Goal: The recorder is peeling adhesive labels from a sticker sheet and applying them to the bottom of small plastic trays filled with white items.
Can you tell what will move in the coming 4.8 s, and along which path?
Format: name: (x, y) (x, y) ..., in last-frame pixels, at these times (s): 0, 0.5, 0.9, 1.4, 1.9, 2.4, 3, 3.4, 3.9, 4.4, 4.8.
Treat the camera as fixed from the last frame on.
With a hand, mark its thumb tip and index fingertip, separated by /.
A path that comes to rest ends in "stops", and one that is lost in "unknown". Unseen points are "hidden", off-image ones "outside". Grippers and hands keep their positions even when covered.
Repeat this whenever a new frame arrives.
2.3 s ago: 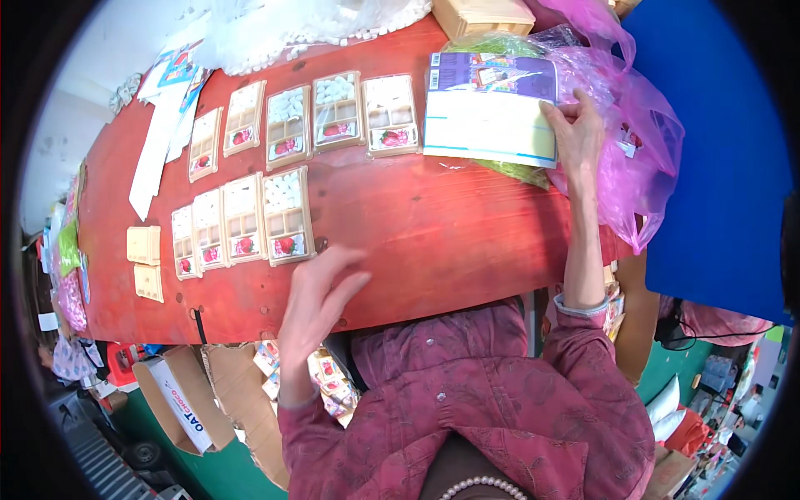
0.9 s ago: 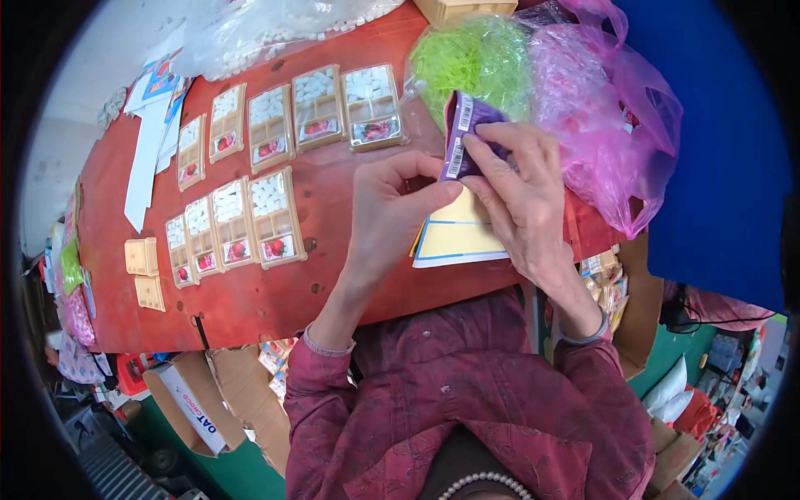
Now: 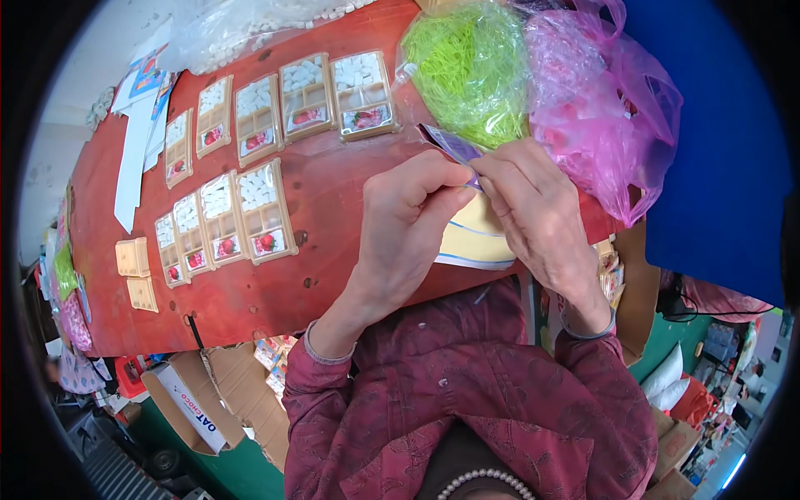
yellow sticker backing sheet: (475, 230) (473, 242) (477, 244) (482, 248) (486, 244) (509, 183) (522, 55) (514, 76) stops
purple adhesive label: (475, 181) (480, 181) (484, 187) (490, 198) (491, 194) (614, 151) (668, 219) (634, 221) (593, 218) (596, 229) (582, 220)
purple adhesive label: (452, 144) (449, 151) (451, 156) (457, 164) (455, 162) (520, 108) (536, 3) (541, 25) (541, 25) hidden hidden
beige plastic tray of white candies: (362, 95) (362, 95) (362, 95) (362, 95) (362, 95) (362, 95) (362, 95) (362, 95) (366, 96) (377, 185) (387, 226)
left hand: (462, 195)/(466, 183) (471, 196)/(475, 185) (472, 200)/(472, 195) (476, 206)/(477, 203) (475, 200)/(475, 197) (438, 195)/(436, 192) (449, 8)/outside (276, 174)/(271, 157) (381, 73)/(369, 50) (413, 186)/(391, 137) (417, 238)/(393, 181)
right hand: (486, 190)/(480, 163) (488, 198)/(488, 175) (499, 209)/(497, 178) (499, 215)/(492, 188) (497, 204)/(500, 189) (643, 139)/(631, 128) (710, 217)/(701, 199) (679, 195)/(676, 193) (649, 181)/(639, 160) (645, 195)/(637, 174) (637, 187)/(624, 163)

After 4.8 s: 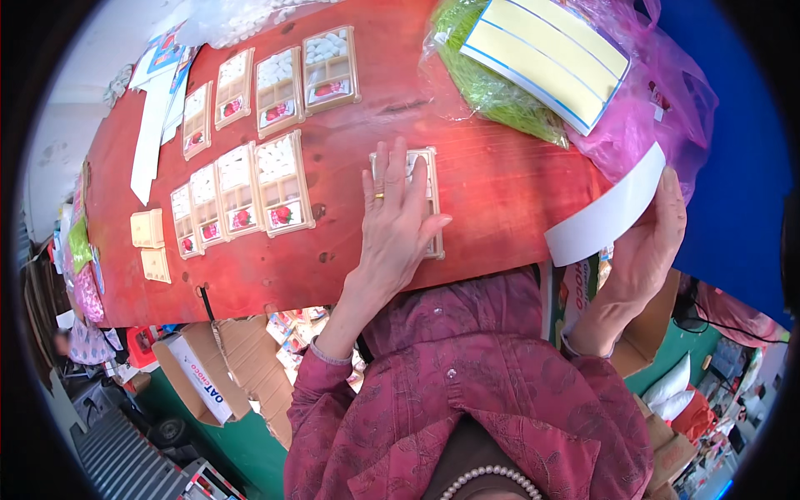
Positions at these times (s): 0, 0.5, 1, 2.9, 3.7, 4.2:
purple adhesive label: (612, 212) (463, 217) (425, 259) (388, 264) (374, 290) hidden
beige plastic tray of white candies: (410, 203) (401, 196) (401, 196) (382, 245) (356, 273) (436, 308)
left hand: (441, 217)/(419, 156) (368, 268)/(435, 188) (388, 263)/(378, 238) (364, 276)/(354, 274) (360, 313)/(338, 305) (400, 340)/(380, 323)
right hand: (670, 184)/(658, 157) (422, 296)/(417, 253) (460, 262)/(464, 245) (410, 248)/(428, 237) (400, 273)/(415, 253) (446, 303)/(434, 295)

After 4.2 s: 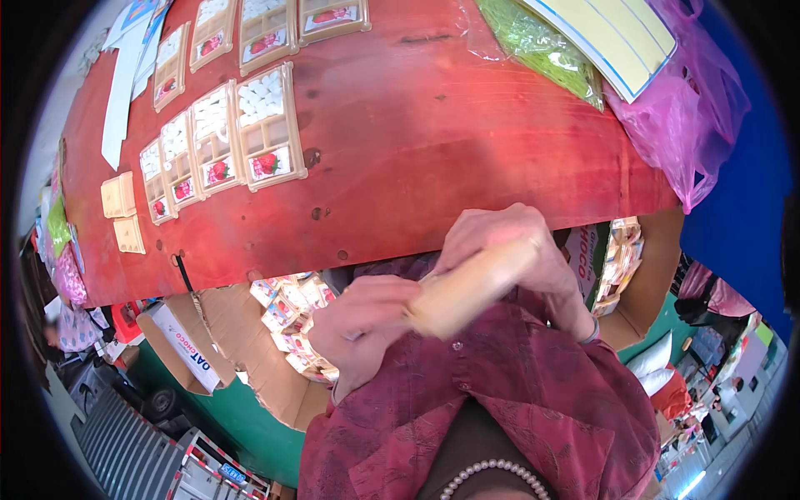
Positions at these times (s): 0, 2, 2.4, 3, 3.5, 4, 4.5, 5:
purple adhesive label: hidden (500, 292) (496, 291) (508, 269) (498, 281) (481, 305) (483, 298) (478, 295)
beige plastic tray of white candies: (472, 287) (525, 307) (519, 300) (529, 286) (533, 294) (512, 307) (516, 291) (512, 296)
left hand: (411, 315)/(389, 298) (420, 361)/(489, 287) (408, 365)/(481, 290) (461, 357)/(468, 316) (458, 338)/(449, 321) (470, 308)/(460, 298) (479, 298)/(462, 293) (477, 294)/(463, 287)
right hand: (470, 275)/(455, 264) (516, 299)/(504, 290) (522, 296)/(504, 289) (535, 278)/(523, 270) (540, 281)/(517, 279) (542, 324)/(514, 299) (544, 311)/(513, 287) (533, 288)/(503, 277)

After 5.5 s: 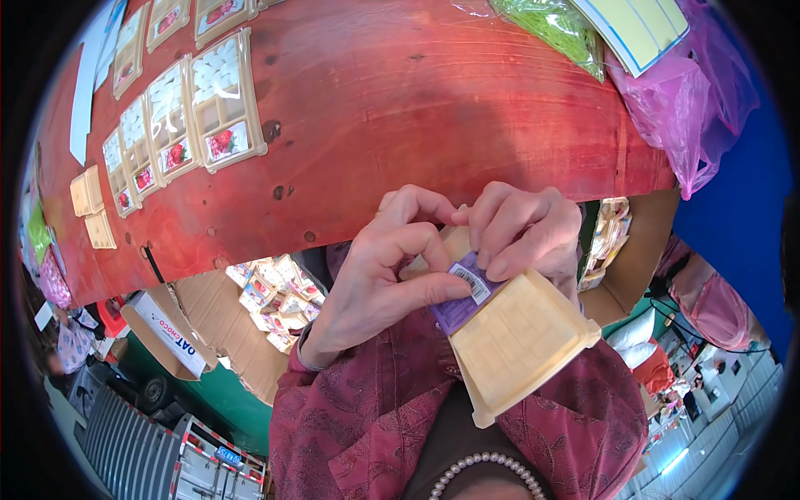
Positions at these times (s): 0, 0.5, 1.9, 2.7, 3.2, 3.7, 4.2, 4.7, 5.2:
yellow sticker backing sheet: (634, 22) (634, 22) outside outside (495, 59) (461, 147) (481, 177) (488, 181) (494, 171)
purple adhesive label: hidden hidden outside hidden (573, 11) (476, 34) (433, 65) (442, 70) (447, 73)
beige plastic tray of white candies: (500, 320) (504, 317) (292, 310) (309, 313) hidden hidden hidden hidden hidden
left hand: (464, 301)/(438, 281) (470, 268)/(441, 250) (292, 320)/(290, 312) (327, 327)/(318, 324) (278, 153)/(273, 78) (427, 67)/(441, 75) (457, 104)/(457, 112) (469, 105)/(446, 117) (468, 113)/(451, 119)
right hand: (525, 290)/(496, 278) (511, 275)/(486, 267) outside unknown

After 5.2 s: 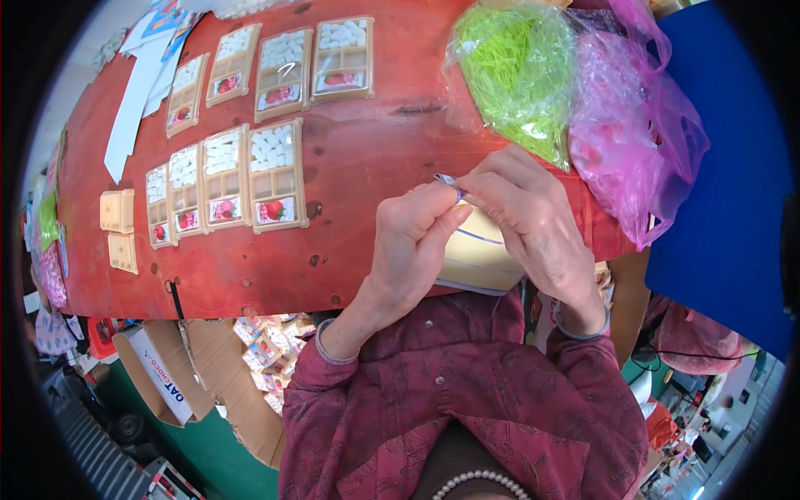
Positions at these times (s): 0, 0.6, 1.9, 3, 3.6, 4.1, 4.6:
yellow sticker backing sheet: (478, 250) (481, 248) (484, 251) (474, 250) (475, 255) (479, 237) (510, 152)
purple adhesive label: (450, 184) (454, 181) (455, 186) (453, 185) (452, 187) (501, 178) (708, 207)
left hand: (463, 212)/(451, 216) (467, 209)/(455, 213) (465, 211)/(459, 210) (451, 208)/(450, 205) (454, 209)/(451, 206) (438, 209)/(444, 206) (421, 91)/(433, 86)
right hand: (485, 212)/(468, 185) (486, 201)/(477, 185) (479, 206)/(478, 193) (478, 207)/(470, 191) (483, 206)/(475, 189) (516, 165)/(510, 169) (737, 247)/(739, 230)

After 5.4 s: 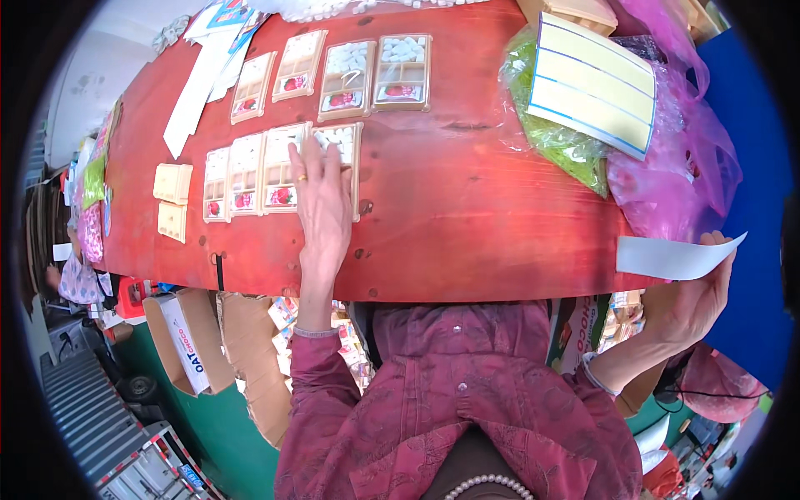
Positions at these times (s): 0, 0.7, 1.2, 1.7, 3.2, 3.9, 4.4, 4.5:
purple adhesive label: (678, 259) (609, 252) (496, 213) (446, 266) (428, 228) (381, 298) (382, 289) (386, 292)
beige plastic tray of white candies: (335, 169) (444, 203) (442, 206) (442, 206) (435, 216) (377, 280) (369, 264) (379, 262)
left hand: (340, 170)/(331, 149) (456, 246)/(448, 213) (473, 288)/(458, 201) (384, 253)/(382, 238) (391, 217)/(383, 208) (364, 310)/(345, 300) (364, 308)/(333, 298) (371, 310)/(333, 302)
right hand: (727, 253)/(724, 242) (661, 223)/(644, 213) (487, 284)/(488, 239) (482, 280)/(485, 267) (459, 233)/(471, 226) (409, 285)/(420, 273) (416, 288)/(432, 271) (417, 292)/(427, 272)

